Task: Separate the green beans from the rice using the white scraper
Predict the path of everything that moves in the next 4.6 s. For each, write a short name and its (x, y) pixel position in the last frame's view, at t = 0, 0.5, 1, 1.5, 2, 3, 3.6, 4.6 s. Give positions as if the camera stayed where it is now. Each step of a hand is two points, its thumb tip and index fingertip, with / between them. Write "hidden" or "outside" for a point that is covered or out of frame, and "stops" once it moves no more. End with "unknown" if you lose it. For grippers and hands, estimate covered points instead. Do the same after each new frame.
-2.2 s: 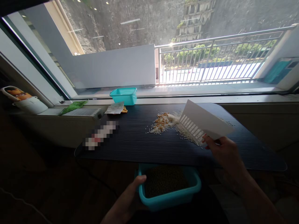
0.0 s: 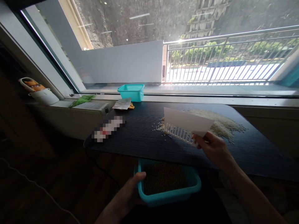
white slotted scraper: (185, 126) (169, 133) (174, 133) (185, 123) (185, 126) (183, 142) (191, 129) (207, 123)
teal plastic tub of green beans: (168, 182) (164, 180) (148, 179) (165, 183) (165, 182) (166, 181) (166, 182) (170, 185)
left hand: (144, 171)/(150, 173) (140, 171)/(146, 172) (126, 175)/(134, 176) (139, 174)/(146, 173) (140, 173)/(146, 174) (142, 173)/(149, 173) (142, 173)/(148, 174) (146, 172)/(151, 174)
right hand: (193, 136)/(193, 136) (180, 141)/(177, 141) (185, 142)/(183, 141) (194, 132)/(193, 133) (194, 136)/(194, 138) (196, 151)/(195, 152) (200, 143)/(199, 144) (213, 136)/(209, 134)

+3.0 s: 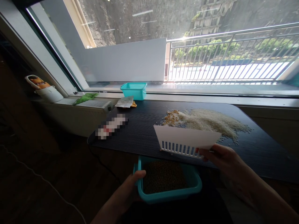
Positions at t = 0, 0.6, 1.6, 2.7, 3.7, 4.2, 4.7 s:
white slotted scraper: (185, 141) (194, 127) (211, 123) (198, 122) (191, 127) (169, 141) (201, 138)
teal plastic tub of green beans: (168, 179) (168, 180) (171, 183) (173, 183) (169, 181) (161, 177) (162, 177)
right hand: (199, 150)/(198, 151) (204, 142)/(202, 143) (217, 136)/(213, 134) (207, 136)/(203, 135) (201, 139)/(197, 137) (183, 152)/(177, 149) (206, 155)/(203, 151)

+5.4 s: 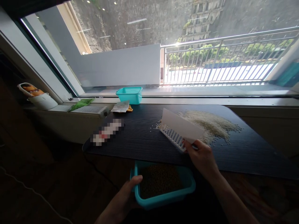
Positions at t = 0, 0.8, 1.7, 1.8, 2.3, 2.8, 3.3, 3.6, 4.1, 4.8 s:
white slotted scraper: (179, 129) (197, 123) (197, 124) (197, 124) (221, 130) (237, 152) (189, 124) (187, 124) (171, 171) (167, 117)
teal plastic tub of green beans: (164, 184) (165, 184) (170, 185) (170, 186) (209, 200) (203, 200) (175, 190) (168, 187) (162, 187) (158, 186)
left hand: (141, 174)/(145, 175) (143, 172)/(147, 174) (146, 173)/(150, 173) (146, 173)/(151, 174) (176, 178)/(182, 183) (169, 179)/(177, 183) (151, 176)/(156, 179) (145, 175)/(151, 177) (138, 175)/(145, 177) (137, 175)/(143, 175)
right hand: (185, 141)/(183, 141) (203, 135)/(201, 133) (204, 136)/(201, 132) (204, 135)/(201, 132) (233, 145)/(229, 143) (248, 169)/(246, 170) (200, 132)/(196, 130) (198, 134)/(194, 133) (190, 175)/(183, 178) (177, 125)/(175, 127)

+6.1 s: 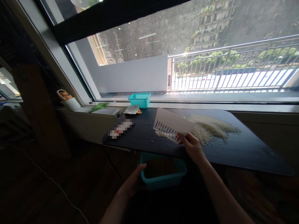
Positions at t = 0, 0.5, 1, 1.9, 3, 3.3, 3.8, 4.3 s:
white slotted scraper: (171, 125) (161, 137) (176, 125) (176, 127) (175, 128) (180, 129) (178, 132) (180, 139)
right hand: (179, 133)/(177, 134) (172, 139)/(173, 143) (183, 131)/(182, 135) (185, 133)/(183, 136) (184, 134)/(183, 137) (189, 136)/(188, 138) (188, 139)/(187, 143) (191, 148)/(189, 151)

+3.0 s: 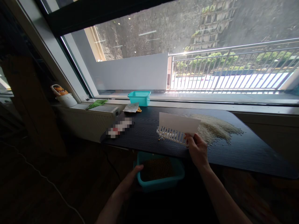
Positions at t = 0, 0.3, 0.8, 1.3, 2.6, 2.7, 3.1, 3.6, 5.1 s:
white slotted scraper: (177, 128) (183, 129) (181, 132) (183, 140) (188, 127) (186, 126) (180, 125) (179, 127) (193, 127)
teal plastic tub of green beans: (159, 172) (163, 174) (166, 174) (162, 176) (168, 177) (167, 177) (167, 176) (163, 175) (154, 172)
left hand: (142, 164)/(146, 166) (142, 163)/(148, 165) (145, 164)/(150, 165) (146, 164)/(149, 166) (147, 164)/(151, 166) (147, 163)/(151, 167) (146, 163)/(151, 166) (143, 163)/(148, 166) (136, 162)/(141, 166)
right hand: (187, 134)/(185, 138) (192, 136)/(191, 139) (191, 140)/(190, 143) (194, 149)/(192, 152) (196, 134)/(194, 136) (194, 134)/(193, 135) (187, 131)/(186, 134) (188, 132)/(186, 135) (200, 134)/(199, 135)

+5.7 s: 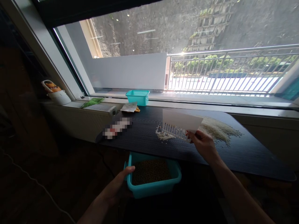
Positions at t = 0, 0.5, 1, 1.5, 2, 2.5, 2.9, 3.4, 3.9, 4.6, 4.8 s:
white slotted scraper: (180, 124) (182, 126) (183, 128) (182, 129) (182, 132) (173, 136) (160, 143) (163, 137) (201, 131) (192, 122) (187, 120)
teal plastic tub of green beans: (153, 175) (153, 175) (153, 174) (153, 174) (153, 174) (153, 173) (152, 173) (147, 173) (152, 176) (164, 180) (163, 178)
left hand: (134, 165)/(140, 169) (135, 165)/(139, 168) (134, 165)/(139, 168) (134, 165)/(139, 169) (134, 165)/(139, 168) (134, 165)/(139, 168) (133, 166)/(139, 168) (131, 165)/(136, 168) (135, 165)/(138, 168) (144, 165)/(148, 168) (143, 164)/(146, 167)
right hand: (188, 131)/(187, 133) (189, 134)/(188, 135) (191, 135)/(190, 137) (190, 138)/(188, 138) (190, 140)/(189, 141) (181, 148)/(179, 145) (168, 157)/(164, 153) (169, 151)/(165, 149) (202, 142)/(201, 146) (197, 131)/(195, 132) (193, 129)/(191, 130)

